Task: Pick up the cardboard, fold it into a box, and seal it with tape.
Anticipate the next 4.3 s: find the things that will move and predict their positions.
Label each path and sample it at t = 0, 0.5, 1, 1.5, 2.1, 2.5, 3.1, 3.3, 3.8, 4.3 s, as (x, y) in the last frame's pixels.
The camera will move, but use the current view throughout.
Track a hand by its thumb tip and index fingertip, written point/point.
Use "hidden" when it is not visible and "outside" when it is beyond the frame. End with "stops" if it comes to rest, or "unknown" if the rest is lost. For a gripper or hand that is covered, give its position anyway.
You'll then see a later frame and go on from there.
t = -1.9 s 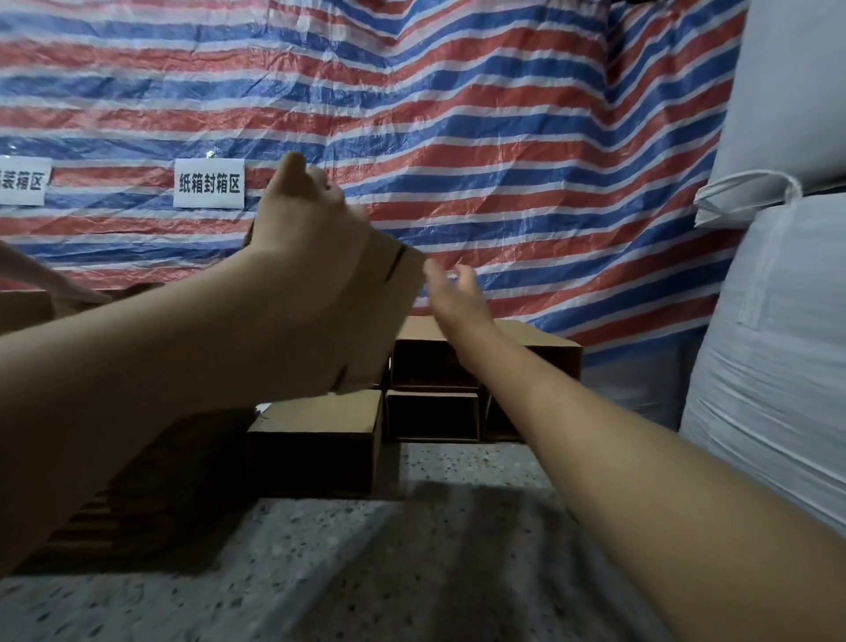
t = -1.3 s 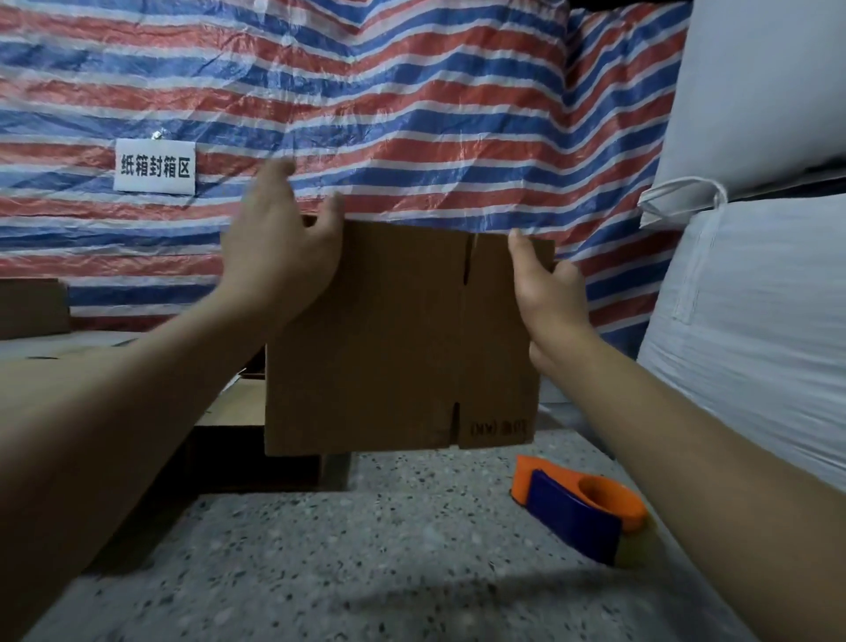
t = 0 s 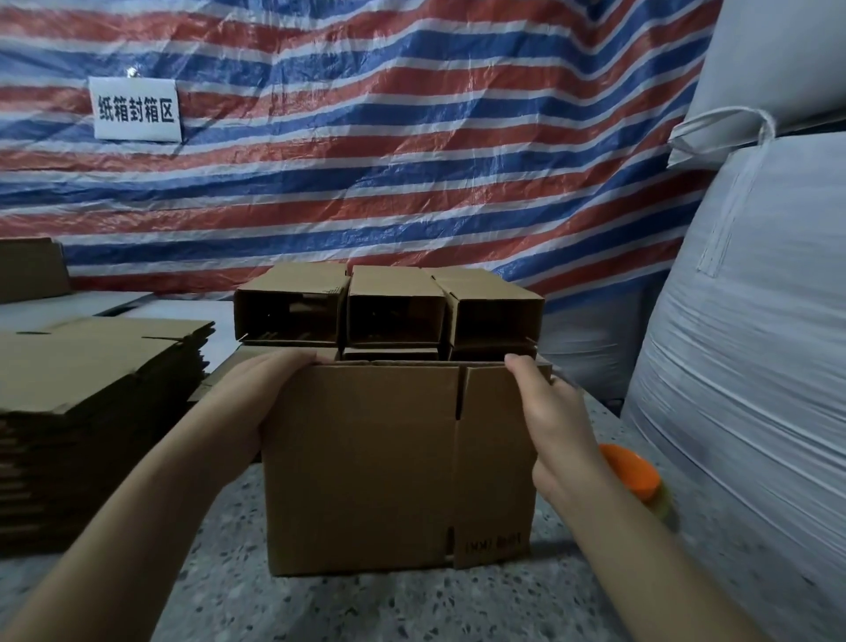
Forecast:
brown cardboard box: (400, 466) (399, 467) (387, 481) (415, 472) (412, 478) stops
left hand: (319, 351)/(331, 364) (324, 346)/(349, 354) (316, 375)/(361, 372) (299, 360)/(352, 376) (311, 373)/(342, 393) (326, 388)/(330, 369) (336, 417)/(342, 399) (339, 421)/(351, 417) (319, 388)/(348, 432) (316, 434)/(340, 421)
right hand: (505, 355)/(493, 384) (507, 354)/(498, 382) (503, 355)/(478, 381) (509, 341)/(461, 370) (482, 402)/(466, 404) (493, 400)/(478, 403) (479, 392)/(447, 415) (463, 402)/(458, 403) (463, 402)/(464, 392) (468, 401)/(465, 402)

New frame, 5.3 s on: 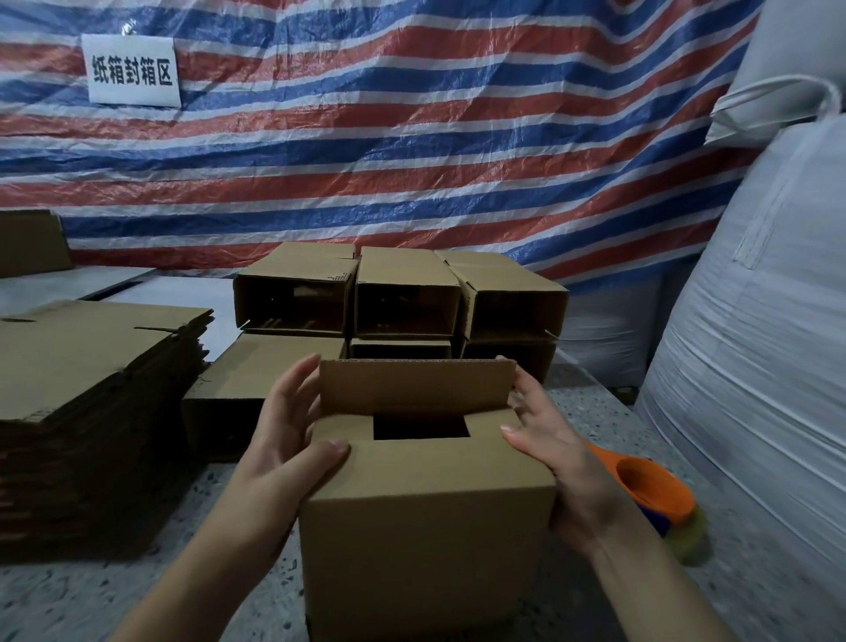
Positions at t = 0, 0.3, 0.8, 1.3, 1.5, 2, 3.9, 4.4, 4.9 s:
orange and blue tape dispenser: (653, 498) (653, 498) (653, 498) (653, 498) (617, 501) (595, 457) hidden hidden (460, 378)
left hand: (347, 446)/(322, 350) (345, 448)/(357, 389) (372, 431)/(384, 425) (447, 414)/(442, 392) (445, 413)/(440, 391) (446, 413)/(441, 393) (373, 339)/(389, 363) unknown
right hand: (500, 426)/(494, 354) (505, 422)/(499, 417) (498, 424)/(501, 429) (526, 381)/(515, 393) (580, 426)/(623, 453) (568, 441)/(601, 471) unknown

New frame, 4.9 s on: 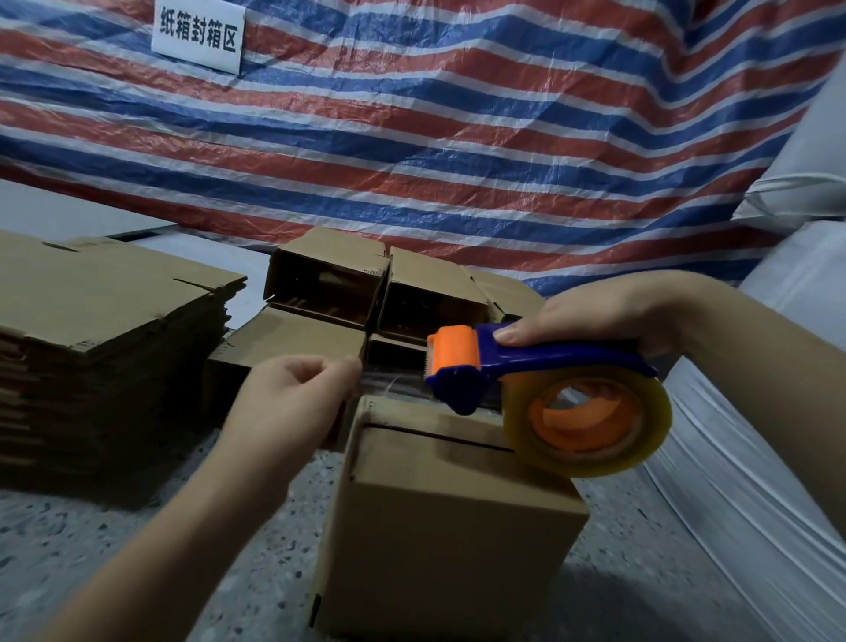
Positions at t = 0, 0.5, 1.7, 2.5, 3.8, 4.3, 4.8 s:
brown cardboard box: (446, 523) (446, 523) (446, 523) (455, 519) (496, 524) (456, 509) (470, 505)
orange and blue tape dispenser: (558, 394) (530, 397) (521, 407) (595, 415) (683, 451) (706, 458) (710, 532)
left hand: (361, 357)/(360, 404) (335, 398)/(338, 440) (336, 370)/(340, 430) (388, 401)/(373, 432) (542, 496)/(462, 433) (581, 531)/(526, 409) (603, 535)/(568, 422)
right hand: (494, 337)/(522, 372) (464, 352)/(505, 377) (453, 365)/(490, 380) (521, 380)/(572, 408) (598, 417)/(639, 444) (627, 416)/(664, 454) (618, 526)/(682, 509)

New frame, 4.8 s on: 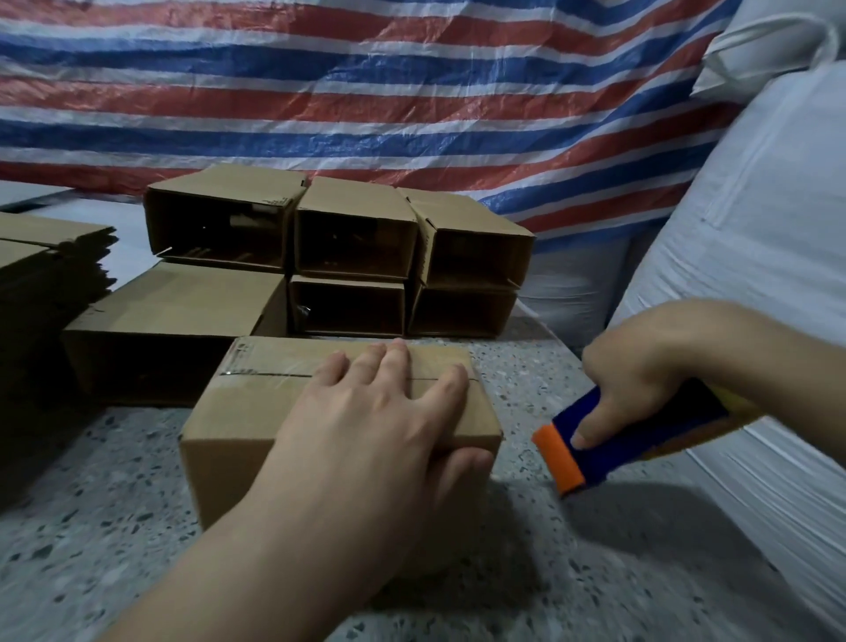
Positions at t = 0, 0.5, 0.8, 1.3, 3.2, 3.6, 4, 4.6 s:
brown cardboard box: (344, 450) (338, 459) (337, 457) (338, 455) (336, 462) (246, 286) (170, 246) (137, 248)
orange and blue tape dispenser: (641, 430) (548, 425) (546, 432) (557, 455) stops
left hand: (499, 460)/(472, 332) (496, 453)/(478, 334) (494, 454)/(477, 337) (498, 456)/(473, 337) (233, 405)/(245, 421) (142, 250)/(169, 260) (65, 195)/(83, 207) (37, 196)/(17, 178)
right hand: (556, 437)/(624, 408) (501, 428)/(555, 430) (513, 395)/(556, 408) (483, 384)/(478, 425) (466, 408)/(454, 417) (395, 283)/(368, 275) (264, 227)/(285, 242) (255, 215)/(280, 236)

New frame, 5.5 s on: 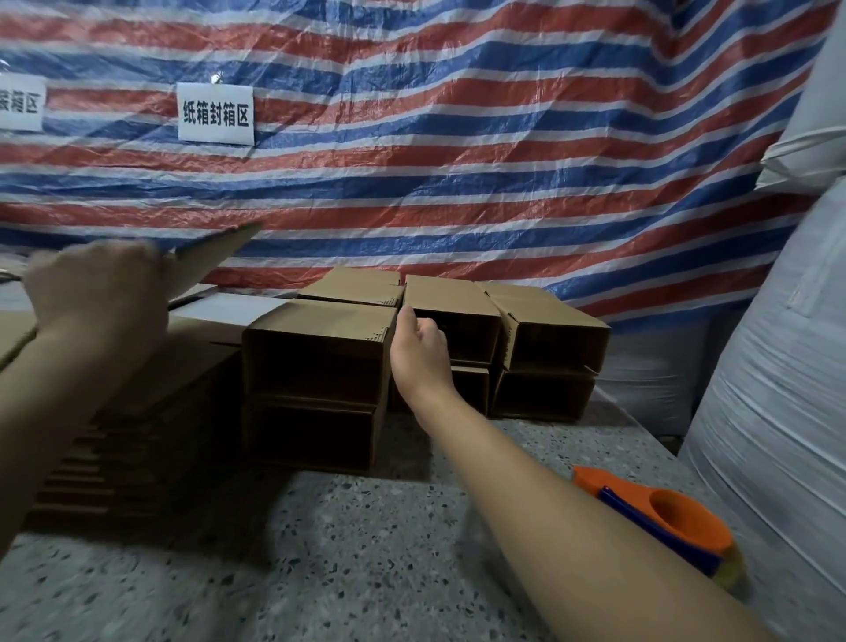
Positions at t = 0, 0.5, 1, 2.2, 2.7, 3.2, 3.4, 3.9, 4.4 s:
brown cardboard box: (322, 222) (385, 154) (498, 271) (466, 483) (475, 498) (479, 503) stops
right hand: (408, 301)/(399, 323) (526, 82)/(544, 103) (663, 92)/(659, 151) (563, 383)/(534, 409) (561, 399)/(533, 401) (598, 422)/(534, 429) (591, 426)/(536, 451) (594, 441)/(535, 440) (561, 441)/(525, 450)

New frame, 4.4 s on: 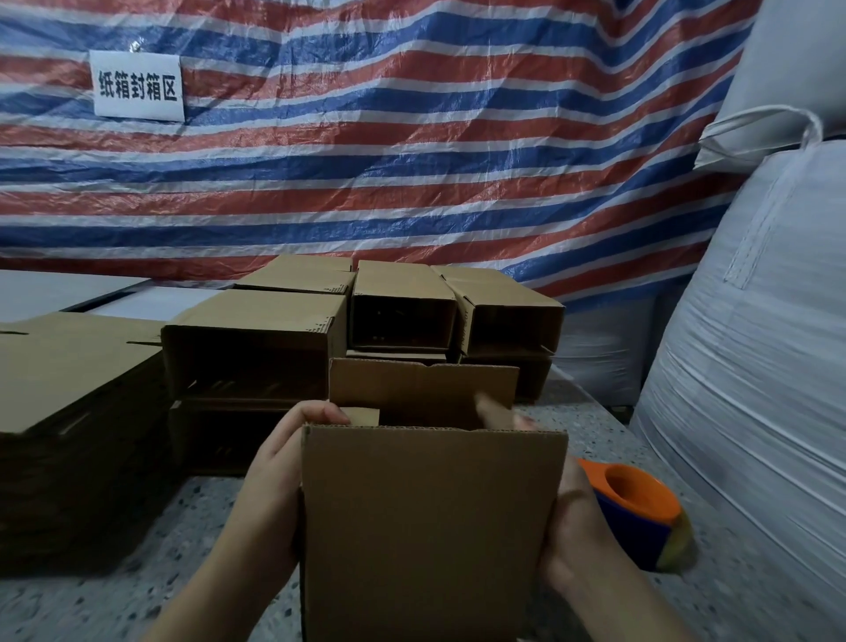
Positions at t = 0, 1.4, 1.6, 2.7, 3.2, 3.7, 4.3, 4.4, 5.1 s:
brown cardboard box: (426, 510) (424, 512) (424, 512) (437, 525) (434, 530) (432, 530) (432, 527) (430, 524) (424, 519)
orange and blue tape dispenser: (637, 512) (637, 512) (637, 512) (637, 512) (606, 507) (589, 460) (525, 340) (512, 360) (496, 363)
left hand: (343, 433)/(353, 434) (348, 446)/(344, 410) (356, 447)/(328, 351) (490, 467)/(484, 409) (477, 480)/(487, 412) (480, 477)/(485, 412) (472, 464)/(480, 406) (466, 459)/(483, 406) (373, 311)/(393, 351)
right hand: (517, 427)/(480, 439) (504, 448)/(509, 377) (498, 453)/(511, 353) (514, 440)/(494, 453) (558, 469)/(612, 491) (568, 443)/(596, 467) (508, 251)/(500, 316) (494, 285)/(479, 333) (472, 293)/(461, 332)

